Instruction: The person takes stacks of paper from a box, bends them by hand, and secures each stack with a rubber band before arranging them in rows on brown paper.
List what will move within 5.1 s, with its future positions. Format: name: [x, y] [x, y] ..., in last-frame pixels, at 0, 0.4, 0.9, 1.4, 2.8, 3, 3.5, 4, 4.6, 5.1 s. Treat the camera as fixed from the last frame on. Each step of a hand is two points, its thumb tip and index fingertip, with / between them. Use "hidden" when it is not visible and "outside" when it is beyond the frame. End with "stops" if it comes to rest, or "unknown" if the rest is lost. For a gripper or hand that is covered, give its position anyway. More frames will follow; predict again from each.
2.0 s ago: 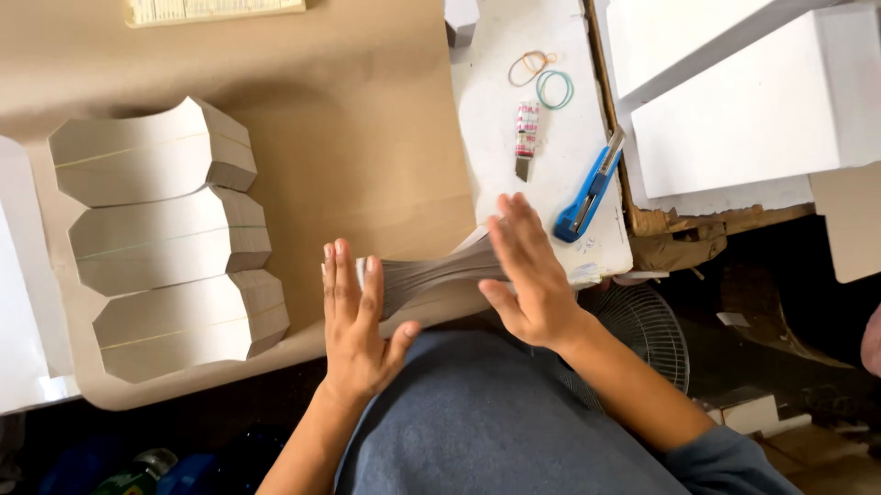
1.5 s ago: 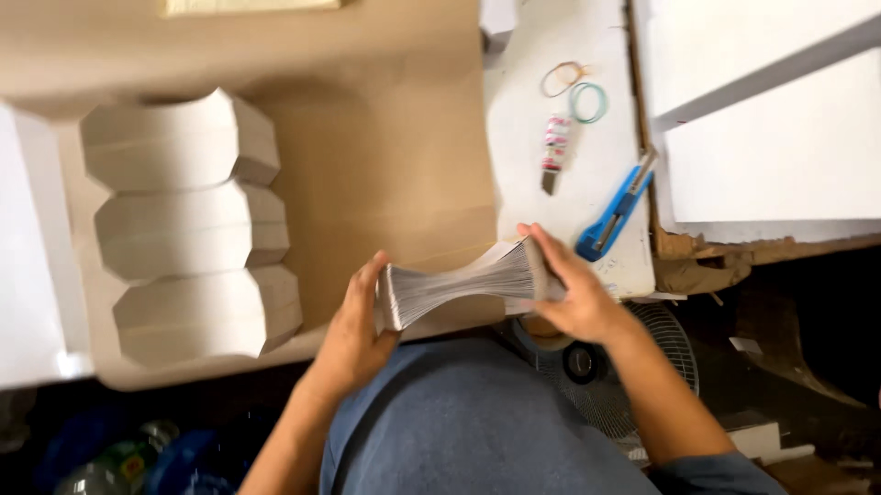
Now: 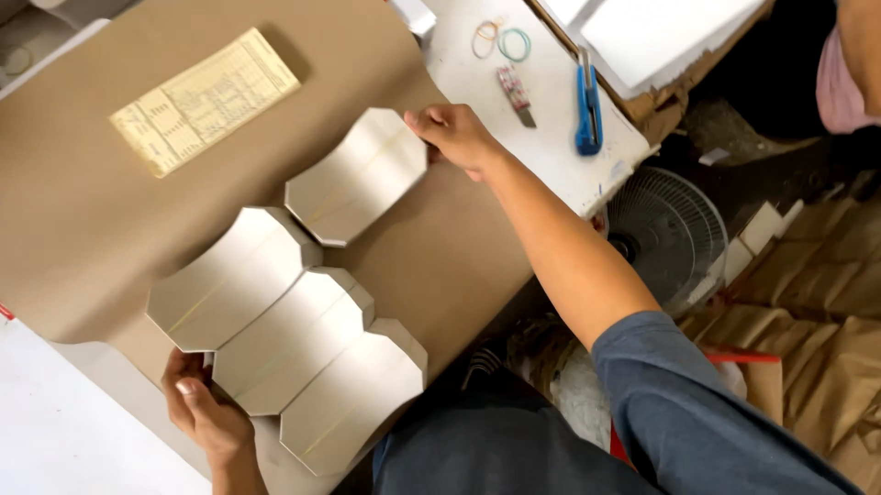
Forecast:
paper stack with yellow rubber band: [358, 177] [367, 228] stops
paper stack with red rubber band: hidden hidden [838, 483] [813, 481] [614, 339] [609, 324] [574, 303] [556, 303] [551, 290] [538, 288]
left hand: [184, 383]/[187, 343] [310, 344]/[293, 311] [715, 458]/[734, 432] outside [592, 420]/[574, 417] [600, 407]/[586, 400] [549, 340]/[524, 330] [543, 353]/[511, 340] [529, 354]/[453, 275] [505, 375]/[434, 281]
right hand: [413, 121]/[414, 136] [624, 340]/[618, 324] outside [806, 465]/[853, 485] [586, 358]/[563, 361] [624, 320]/[598, 319] [688, 270]/[690, 288] [758, 269]/[665, 193] [635, 262]/[562, 192] [633, 266]/[562, 194]

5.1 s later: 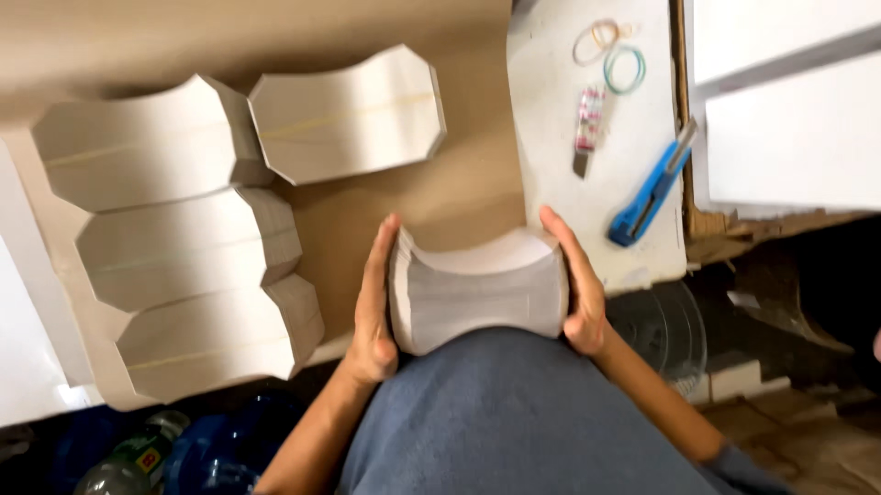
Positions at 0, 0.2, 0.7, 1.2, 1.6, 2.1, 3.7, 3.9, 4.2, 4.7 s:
paper stack with red rubber band: [478, 292] [480, 288] [477, 288] [479, 275] [473, 254] [466, 214] [485, 366] [514, 373] [556, 400] [521, 344]
left hand: [386, 355]/[386, 222] [381, 354]/[387, 224] [398, 366]/[377, 228] [423, 323]/[398, 238] [414, 269]/[387, 210] [392, 204]/[384, 194] [419, 377]/[429, 357] [473, 399]/[471, 388] [533, 422]/[564, 419] [447, 372]/[427, 381]
right hand: [578, 326]/[563, 216] [574, 332]/[566, 219] [559, 338]/[572, 216] [549, 305]/[554, 215] [549, 234]/[552, 182] [559, 157]/[537, 152] outside [705, 324]/[692, 284] [561, 439]/[594, 387] [574, 356]/[594, 305]

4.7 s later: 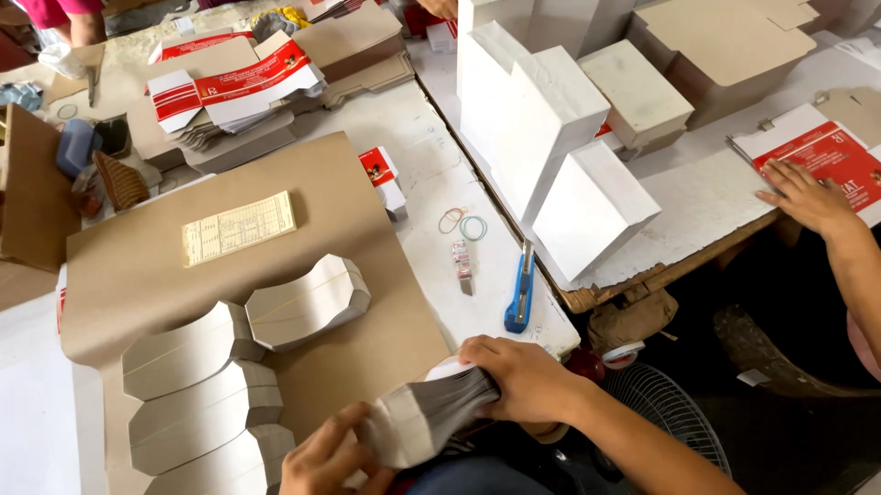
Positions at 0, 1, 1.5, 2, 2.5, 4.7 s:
paper stack with red rubber band: [429, 410] [421, 409] [332, 354] [330, 364] [305, 361] hidden
left hand: [383, 458]/[361, 463] [369, 444]/[346, 410] [124, 460]/[129, 442] [99, 456]/[139, 420] [91, 424]/[122, 384] [525, 444]/[560, 409]
right hand: [478, 412]/[463, 358] [481, 386]/[471, 350] [392, 330]/[397, 325] [384, 337]/[392, 333] [368, 290]/[363, 276] outside

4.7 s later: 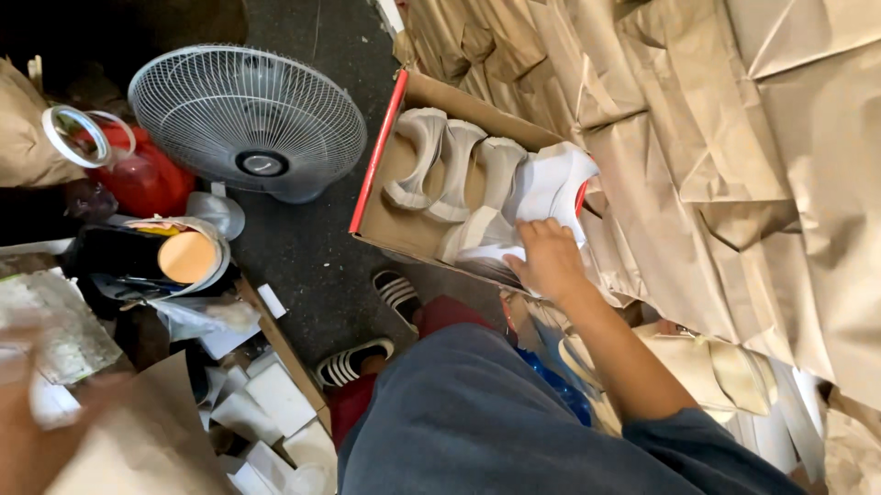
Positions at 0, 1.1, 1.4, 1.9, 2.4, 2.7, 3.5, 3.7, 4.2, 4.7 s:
paper stack with red rubber band: [489, 243] [271, 444] [206, 478] [189, 442] [145, 436] [162, 426] [43, 365] [17, 360] [6, 361] outside
blue utility knife: outside outside outside outside [1, 285] [29, 275] outside outside stops
left hand: [177, 325]/[132, 275] outside outside outside/[164, 474] outside outside [100, 434]/[11, 470] [115, 414]/[11, 437] [65, 404]/outside [6, 423]/outside
right hand: [510, 254]/[520, 224] [336, 386]/[322, 379] [300, 401]/[288, 416] [252, 377]/[207, 381] [71, 322]/[4, 279] [88, 283]/[28, 269] outside outside [25, 303]/outside outside

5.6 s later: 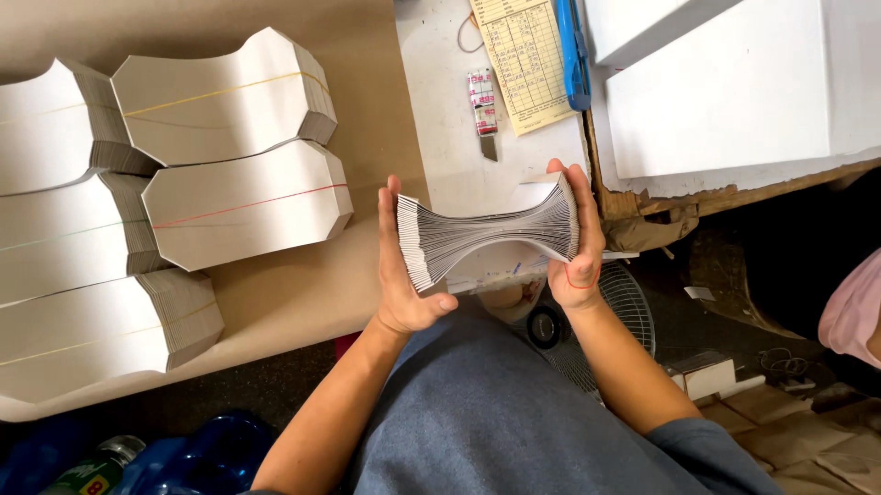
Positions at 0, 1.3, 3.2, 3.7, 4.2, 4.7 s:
paper stack with red rubber band: [486, 230] [528, 333] [460, 310] [422, 291] [421, 241] [296, 317]
left hand: [456, 302]/[383, 188] [445, 361]/[416, 280] [417, 299]/[357, 231] [401, 255]/[354, 209] [360, 299]/[330, 244] [194, 365]/[192, 348]
right hand: [583, 264]/[572, 168] [604, 246]/[551, 246] [504, 261]/[521, 192] unknown

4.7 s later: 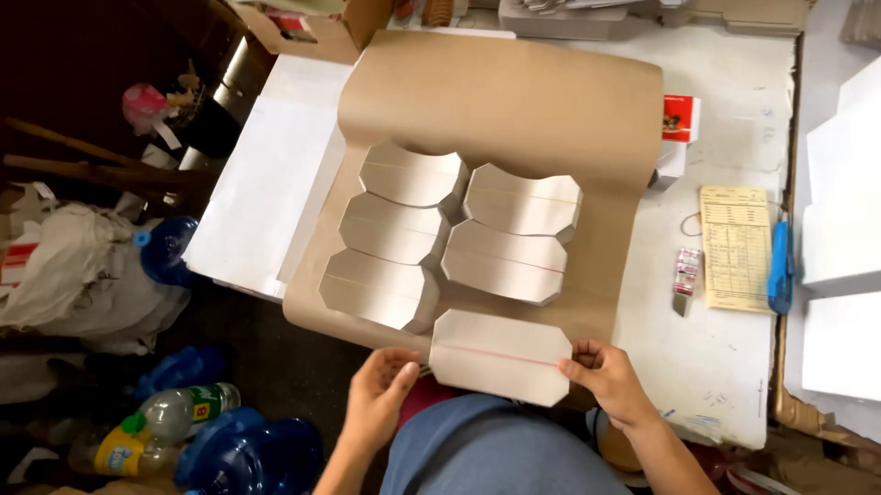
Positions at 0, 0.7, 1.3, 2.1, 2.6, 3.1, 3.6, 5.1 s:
paper stack with red rubber band: [500, 357] [502, 317] stops
paper stack with red rubber band: hidden hidden outside outside outside outside [535, 474] [737, 424]
left hand: [408, 365]/[409, 355] [329, 300]/[331, 299] [443, 382]/[451, 364] outside outside outside/[493, 494] [476, 445]/[494, 416] [671, 431]/[640, 346]
right hand: [565, 366]/[563, 356] [582, 406]/[589, 399] outside outside outside outside outside [776, 474]/[789, 389]

